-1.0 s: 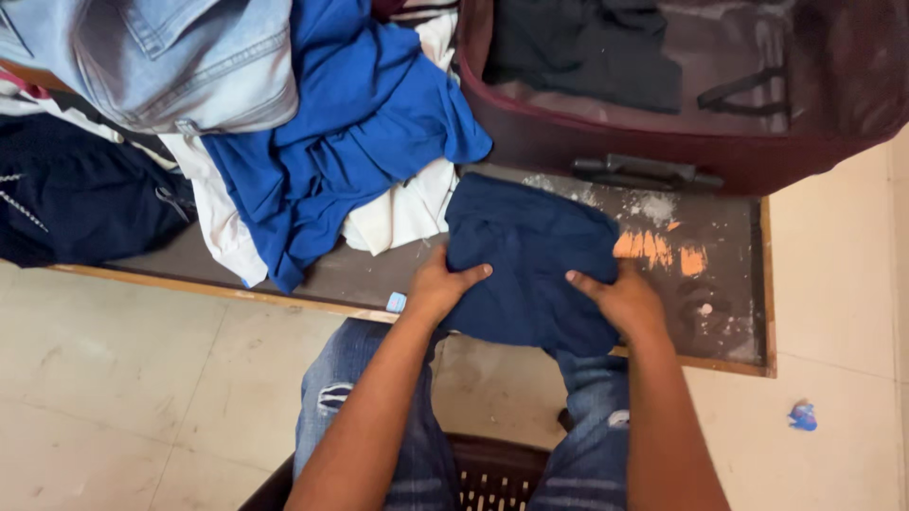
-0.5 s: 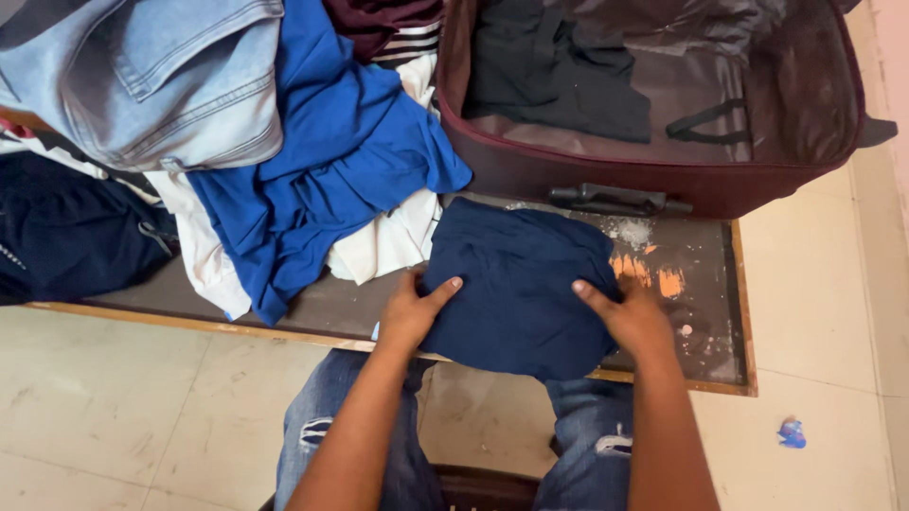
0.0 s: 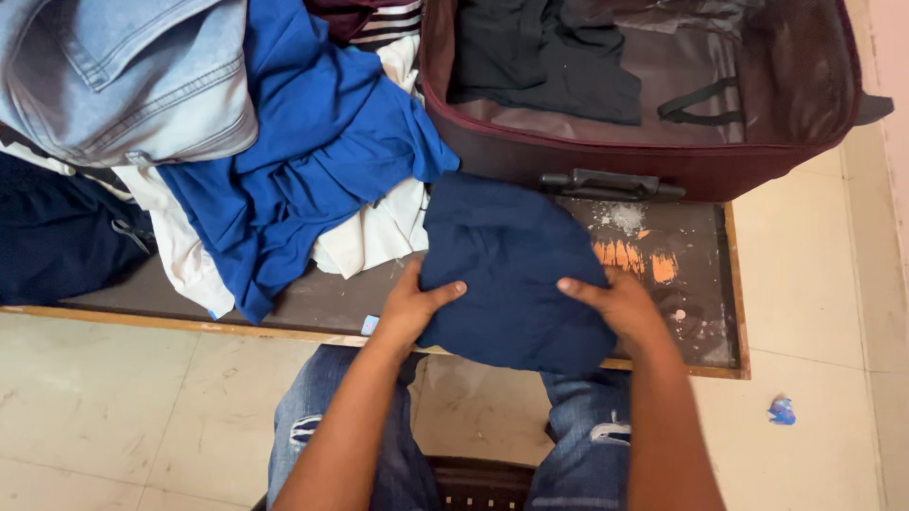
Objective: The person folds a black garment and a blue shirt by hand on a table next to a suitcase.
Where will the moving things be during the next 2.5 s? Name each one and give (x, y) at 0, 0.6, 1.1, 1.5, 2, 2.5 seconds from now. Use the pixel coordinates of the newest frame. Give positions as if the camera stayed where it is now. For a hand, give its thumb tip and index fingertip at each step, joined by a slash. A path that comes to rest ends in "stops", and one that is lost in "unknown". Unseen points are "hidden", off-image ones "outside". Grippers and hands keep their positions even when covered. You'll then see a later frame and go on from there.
left hand: (459, 284)/(446, 261) (492, 248)/(470, 208) (463, 268)/(428, 231) (472, 298)/(430, 285) (476, 291)/(434, 252) (493, 298)/(448, 255)
right hand: (559, 286)/(567, 275) (530, 250)/(551, 221) (545, 254)/(584, 228) (547, 289)/(594, 279) (549, 278)/(607, 253) (546, 281)/(610, 261)

